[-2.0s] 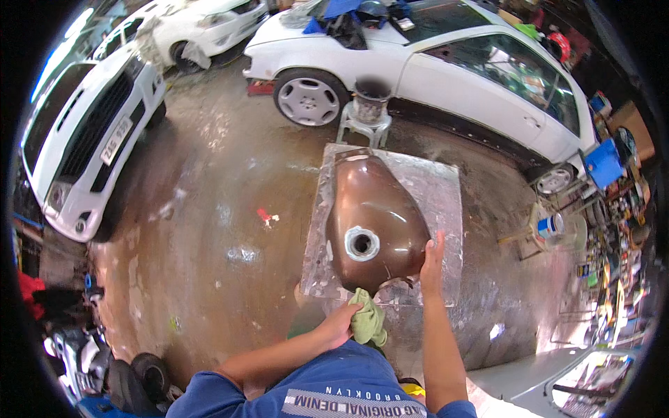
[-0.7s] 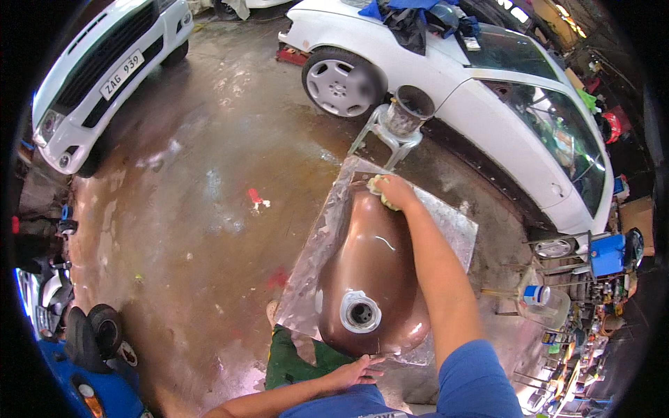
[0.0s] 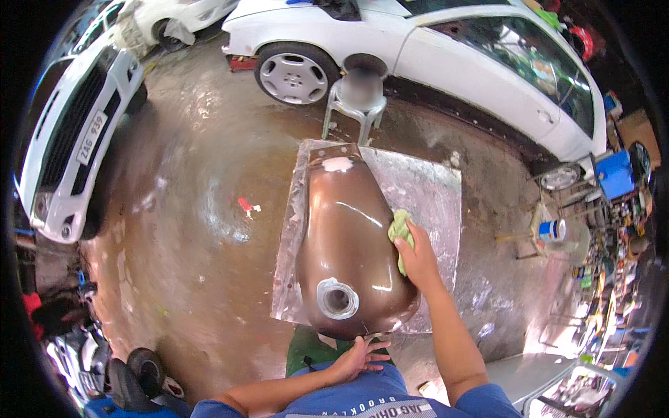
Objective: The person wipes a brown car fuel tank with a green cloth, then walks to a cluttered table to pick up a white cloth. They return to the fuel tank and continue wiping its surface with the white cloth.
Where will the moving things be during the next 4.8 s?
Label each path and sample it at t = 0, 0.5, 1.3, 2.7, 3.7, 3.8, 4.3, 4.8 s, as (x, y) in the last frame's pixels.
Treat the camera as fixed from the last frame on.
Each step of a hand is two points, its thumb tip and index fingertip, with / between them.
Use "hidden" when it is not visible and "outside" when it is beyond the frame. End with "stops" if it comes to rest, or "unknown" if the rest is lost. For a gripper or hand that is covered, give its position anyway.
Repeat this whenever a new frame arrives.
light green cloth: (400, 236) (408, 294) (404, 296) (284, 339) (323, 271) (324, 272) (297, 304) (341, 304)
left hand: (361, 334)/(382, 335) (354, 329)/(375, 330) (368, 342)/(370, 326) (276, 346)/(286, 339) (329, 288)/(347, 288) (331, 287)/(347, 284) (317, 284)/(314, 265) (346, 306)/(353, 284)
right hand: (399, 243)/(409, 224) (392, 314)/(411, 291) (387, 318)/(405, 298) (279, 337)/(289, 331) (348, 330)/(351, 335) stops

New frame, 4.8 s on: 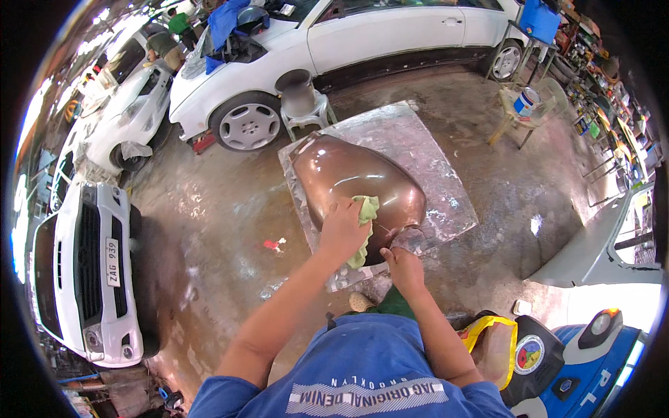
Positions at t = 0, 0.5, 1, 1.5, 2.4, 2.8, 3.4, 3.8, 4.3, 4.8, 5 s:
light green cloth: (362, 225) (326, 244) (381, 296) (482, 262) (541, 218) (571, 168) (546, 145) (533, 134) (422, 75) (311, 72) (312, 78)
left hand: (367, 224)/(360, 204) (319, 253)/(325, 237) (392, 297)/(395, 274) (522, 244)/(517, 238) (565, 198)/(555, 198) (581, 155)/(574, 157) (576, 62)/(574, 60) (556, 10)/(555, 7) (444, 101)/(442, 108) (418, 103)/(417, 111) (416, 103)/(413, 111)
right hand: (385, 251)/(392, 261) (384, 252)/(392, 261) (420, 279)/(420, 278) (503, 291)/(502, 292) (541, 257)/(540, 258) (563, 178)/(564, 170) (557, 163)/(554, 161) (530, 132)/(528, 133) (429, 63)/(428, 68) (370, 46)/(367, 49) (440, 80)/(441, 81)

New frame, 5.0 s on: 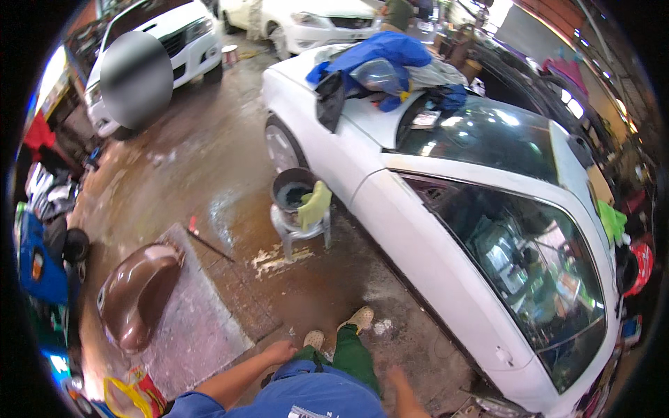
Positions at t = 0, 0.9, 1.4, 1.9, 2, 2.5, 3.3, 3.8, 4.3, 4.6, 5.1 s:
left hand: (295, 350)/(291, 347) (386, 411)/(386, 402) outside outside outside outside outside outside outside outside outside
right hand: (384, 366)/(388, 365) outside outside outside outside outside outside outside outside unknown

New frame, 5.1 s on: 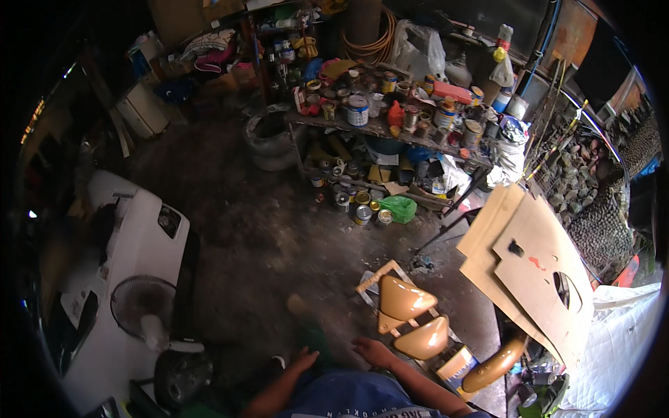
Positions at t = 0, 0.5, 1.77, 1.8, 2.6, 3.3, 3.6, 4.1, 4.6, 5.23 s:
crumpled white newspaper sheet: hidden hidden (364, 138) (364, 138) (356, 137) (357, 176) (374, 174) (369, 179) (362, 144) (333, 127)
left hand: (316, 353)/(304, 348) (245, 306)/(243, 305) (343, 149)/(337, 140) (343, 146)/(337, 137) (338, 152)/(338, 139) (323, 162)/(332, 158) (330, 154)/(336, 161) (336, 130)/(344, 133) (346, 116)/(356, 135) (321, 135)/(332, 140)
right hand: (352, 347)/(352, 342) (301, 274)/(306, 274) (317, 240)/(335, 254) (317, 240)/(335, 254) (322, 237)/(337, 251) (360, 192)/(348, 204) (398, 189)/(393, 185) (373, 175)/(382, 185) (339, 136)/(347, 143) (314, 96)/(362, 122)

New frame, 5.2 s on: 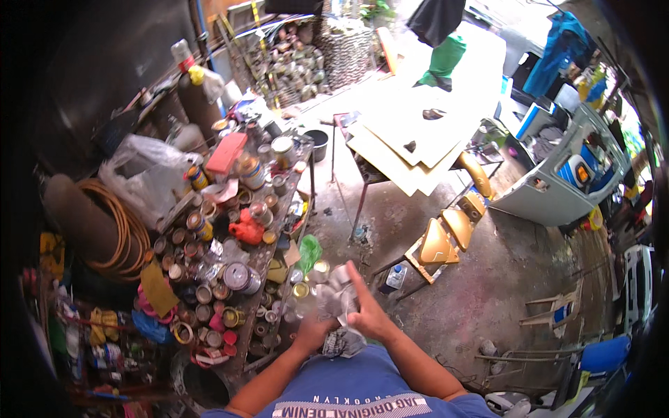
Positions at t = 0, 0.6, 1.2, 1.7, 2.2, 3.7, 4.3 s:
crumpled white newspaper sheet: (334, 305) (400, 313) (478, 318) (537, 337) (564, 305) (586, 236) (597, 226)
left hand: (338, 321)/(336, 308) (382, 325)/(378, 295) (479, 292)/(481, 293) (547, 320)/(541, 301) (553, 321)/(549, 324) (584, 245)/(581, 240) (597, 227)/(594, 234)
right hand: (346, 324)/(354, 263) (420, 306)/(427, 299) (482, 340)/(490, 336) (544, 334)/(551, 322) (571, 294)/(571, 290) (589, 228)/(589, 226) (602, 223)/(602, 220)

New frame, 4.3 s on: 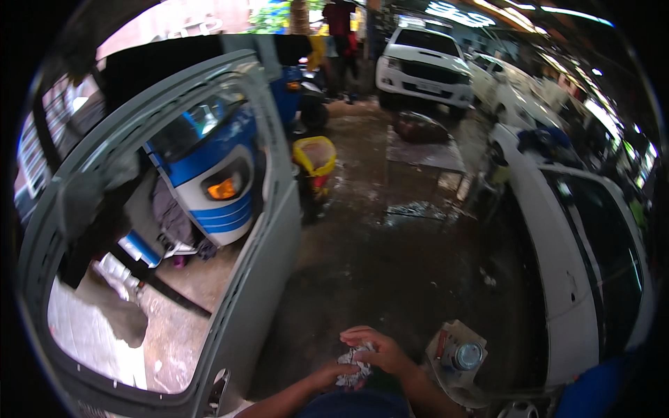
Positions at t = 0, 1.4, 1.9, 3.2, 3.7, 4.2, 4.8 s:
crumpled white newspaper sheet: (354, 367) (439, 205) (376, 167) (377, 123) (392, 108) (412, 111) (414, 116)
left hand: (357, 364)/(370, 370) (442, 211)/(445, 195) (381, 164)/(379, 164) (378, 120)/(379, 126) (391, 105)/(395, 113) (411, 111)/(414, 113) (415, 116)/(417, 117)
right hand: (355, 352)/(346, 335) (452, 189)/(445, 192) (386, 149)/(387, 150) (375, 120)/(381, 115) (387, 105)/(398, 105) (402, 109)/(412, 110) (411, 120)/(419, 123)

